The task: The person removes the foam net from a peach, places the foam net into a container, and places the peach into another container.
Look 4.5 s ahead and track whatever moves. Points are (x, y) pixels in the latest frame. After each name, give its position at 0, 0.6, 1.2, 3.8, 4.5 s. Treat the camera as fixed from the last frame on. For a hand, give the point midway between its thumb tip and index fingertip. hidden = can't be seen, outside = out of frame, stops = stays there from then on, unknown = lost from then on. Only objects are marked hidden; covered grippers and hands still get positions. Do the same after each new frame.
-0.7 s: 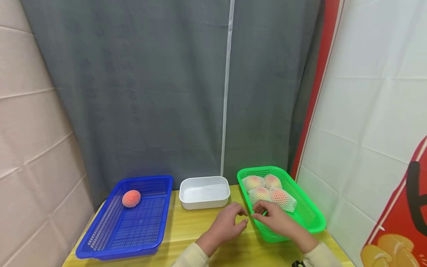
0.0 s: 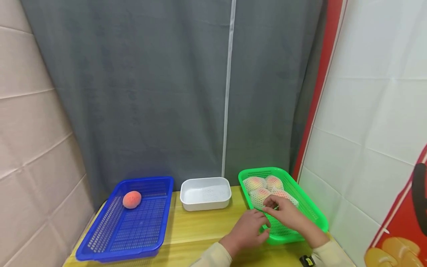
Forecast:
peach: (282, 197) (282, 197) (279, 196) hidden (266, 195)
white foam net: (286, 198) (286, 198) (281, 199) hidden (265, 196)
right hand: (263, 209) (270, 203) (280, 196) unknown

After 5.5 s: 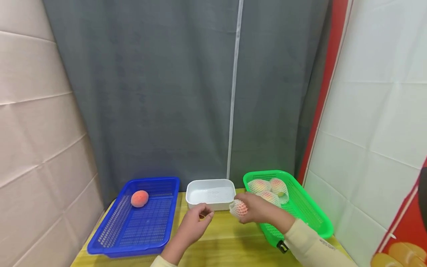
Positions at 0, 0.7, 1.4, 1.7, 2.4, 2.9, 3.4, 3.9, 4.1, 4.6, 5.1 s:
peach: (241, 209) (221, 214) (217, 222) (215, 231) (213, 234) (213, 234) (215, 232) stops
white foam net: (239, 209) (219, 215) (215, 222) (214, 231) (212, 234) (212, 234) (215, 232) stops
left hand: (213, 216) (197, 213) (198, 217) (198, 217) (200, 219) stops
right hand: (238, 214) (218, 221) (215, 230) (213, 237) (212, 241) (210, 241) (212, 227) (221, 226) (220, 227) (216, 229) (216, 230)

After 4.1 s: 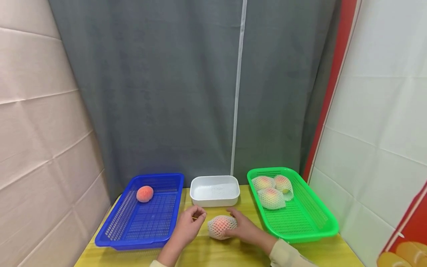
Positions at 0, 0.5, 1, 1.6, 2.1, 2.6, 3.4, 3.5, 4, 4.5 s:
peach: (220, 228) (220, 227) (220, 226) (224, 208) (225, 206) (222, 209) (218, 212) (217, 212) (215, 215) (212, 215)
white foam net: (222, 228) (221, 227) (220, 226) (224, 208) (225, 206) (223, 210) stops
left hand: (205, 217) (206, 217) (205, 217) (202, 212) (207, 209) (213, 214) (215, 217) stops
right hand: (224, 223) (220, 225) (220, 226) (223, 210) (223, 207) (220, 212) (218, 215) (218, 215) (218, 216) (222, 216)

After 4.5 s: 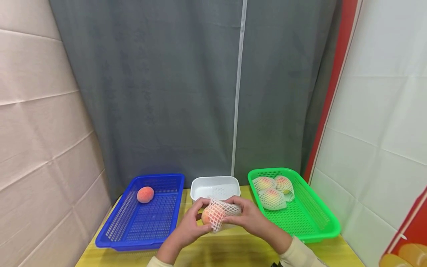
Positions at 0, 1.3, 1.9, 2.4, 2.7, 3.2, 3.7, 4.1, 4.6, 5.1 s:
peach: (213, 216) (211, 217) (209, 217) (209, 216) (209, 216) (207, 215) (207, 215) (206, 216) stops
white foam net: (223, 212) (228, 214) (222, 199) (221, 187) (219, 182) (218, 181) (219, 186) (217, 190) stops
left hand: (213, 218) (214, 218) (212, 216) (210, 216) (210, 216) (209, 215) (208, 215) stops
right hand: (222, 217) (231, 220) (231, 205) (227, 188) (223, 184) (222, 182) (221, 192) (219, 197) (221, 198) (224, 199)

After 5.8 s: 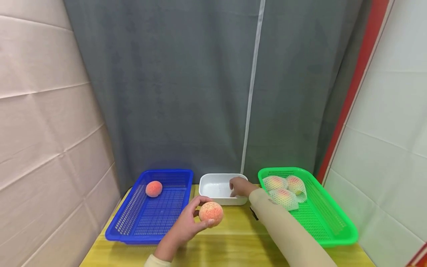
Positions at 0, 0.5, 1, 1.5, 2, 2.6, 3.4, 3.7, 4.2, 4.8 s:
peach: (211, 214) (212, 215) (213, 216) (203, 210) (180, 191) (167, 179) (165, 175) (166, 181) (168, 185) (169, 188)
left hand: (213, 213) (213, 213) (214, 215) (205, 209) (179, 190) (166, 175) (164, 173) (164, 178) (167, 183) (165, 187)
right hand: (231, 195) (233, 198) (238, 222) (238, 228) (239, 232) (242, 236) (242, 240) (242, 243) (240, 246) (241, 247)

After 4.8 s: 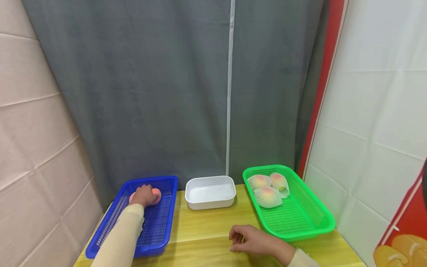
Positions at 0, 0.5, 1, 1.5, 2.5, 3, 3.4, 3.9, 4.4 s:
left hand: (151, 195) (151, 194) (152, 195) (152, 196) (152, 192) (169, 189) (191, 203) (212, 218) (239, 216)
right hand: (230, 248) (232, 250) (232, 251) (232, 253) (232, 255) (231, 250) (230, 246) (233, 240) (254, 218)

